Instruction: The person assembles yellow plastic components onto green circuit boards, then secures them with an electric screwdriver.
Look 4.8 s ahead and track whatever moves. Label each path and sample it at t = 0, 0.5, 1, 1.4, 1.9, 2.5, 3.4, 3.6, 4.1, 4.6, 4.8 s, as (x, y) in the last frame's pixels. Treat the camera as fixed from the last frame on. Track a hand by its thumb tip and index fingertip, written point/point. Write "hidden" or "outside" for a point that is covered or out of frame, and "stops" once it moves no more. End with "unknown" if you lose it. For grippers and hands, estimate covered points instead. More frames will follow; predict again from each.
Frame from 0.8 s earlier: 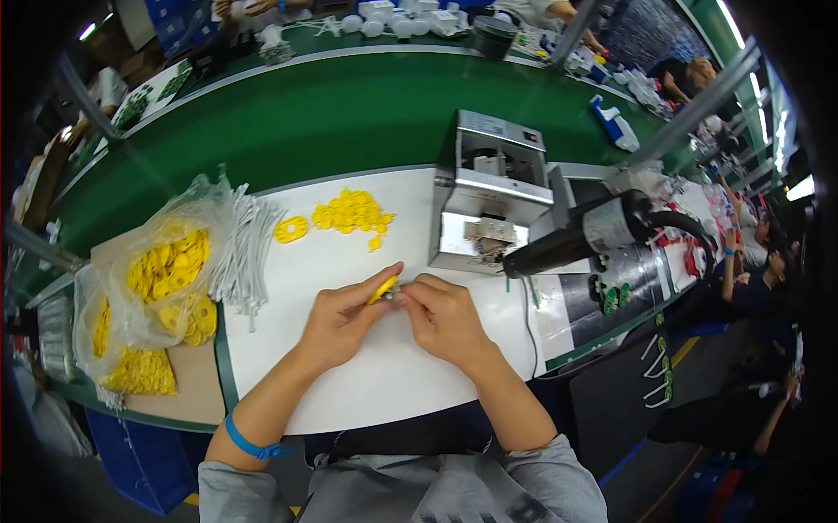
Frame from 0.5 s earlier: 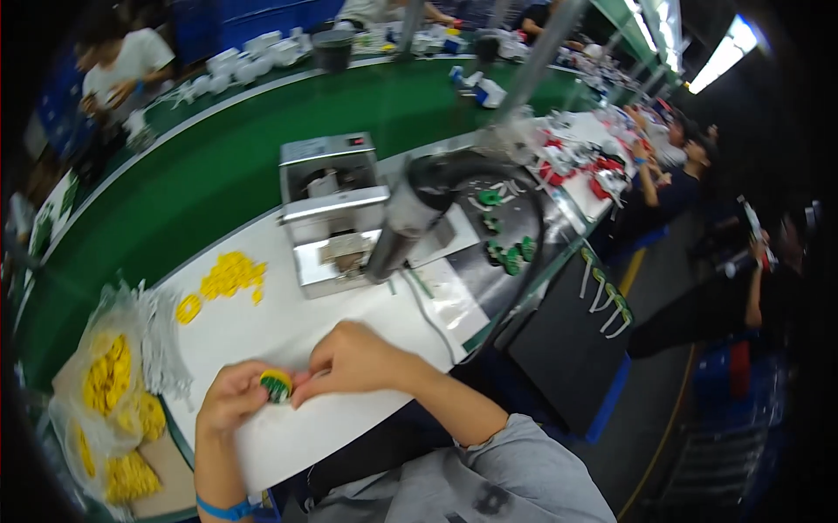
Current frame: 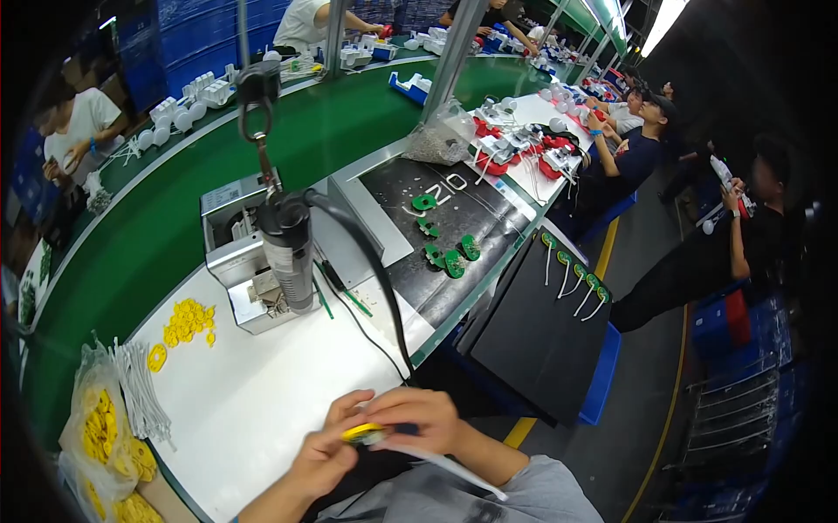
yellow and green assembly with white cable: (365, 434) (536, 273) (529, 271) stops
green circuit board: (453, 263) (453, 263) (453, 263) (453, 262) (263, 416) (228, 418) (228, 418) (228, 418) (228, 418) (200, 377) (199, 384)
yellow oval plastic cover: hidden hidden hidden hidden (76, 428) (127, 422) stops
small yellow plastic button: hidden hidden hidden hidden hidden (135, 373) (131, 423) (133, 421) hidden hidden hidden
left hand: (362, 456)/(361, 407) (341, 447)/(336, 414) (117, 432)/(116, 422) (101, 438)/(91, 433) (83, 425)/(79, 424) (133, 436)/(115, 405) (133, 442)/(106, 406) (135, 440)/(109, 403) stops
right hand: (380, 440)/(373, 413) (546, 267)/(547, 268) (525, 252)/(527, 255) (422, 275)/(432, 257) (203, 453)/(191, 435) (146, 388)/(139, 382) (132, 426)/(129, 418) (135, 425)/(133, 416) (138, 420)/(134, 413) (134, 419)/(135, 416) (133, 414)/(138, 412)

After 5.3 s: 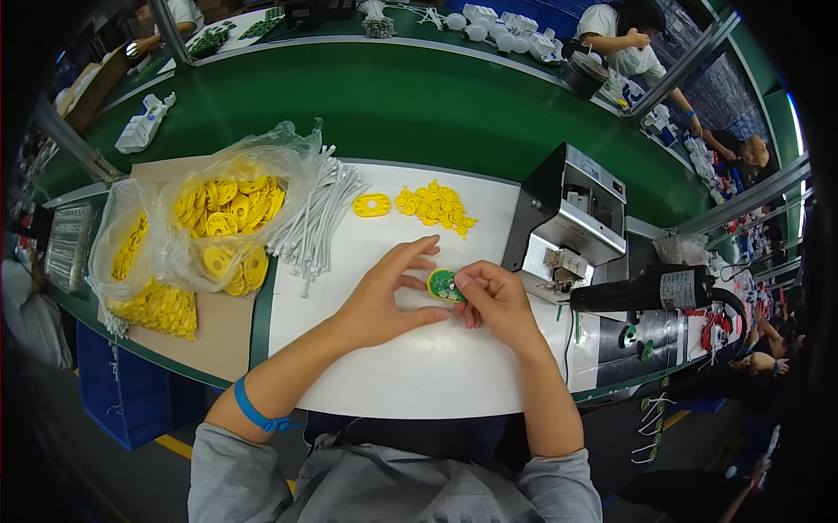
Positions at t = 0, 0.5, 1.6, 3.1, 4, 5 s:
green circuit board: (446, 285) (446, 287) (452, 294) (498, 312) (495, 316) (500, 319)
black electric screwdriver: (643, 292) (643, 292) (643, 292) (593, 284) (565, 285) (615, 268)
left hand: (436, 302)/(443, 247) (432, 292)/(438, 282) (477, 311)/(484, 293) (533, 327)/(536, 311) (531, 329)/(532, 314) (543, 336)/(549, 301)
right hand: (457, 281)/(453, 287) (456, 277)/(457, 285) (646, 306)/(675, 308) (605, 276)/(617, 256) (568, 295)/(582, 277) (637, 268)/(639, 254)

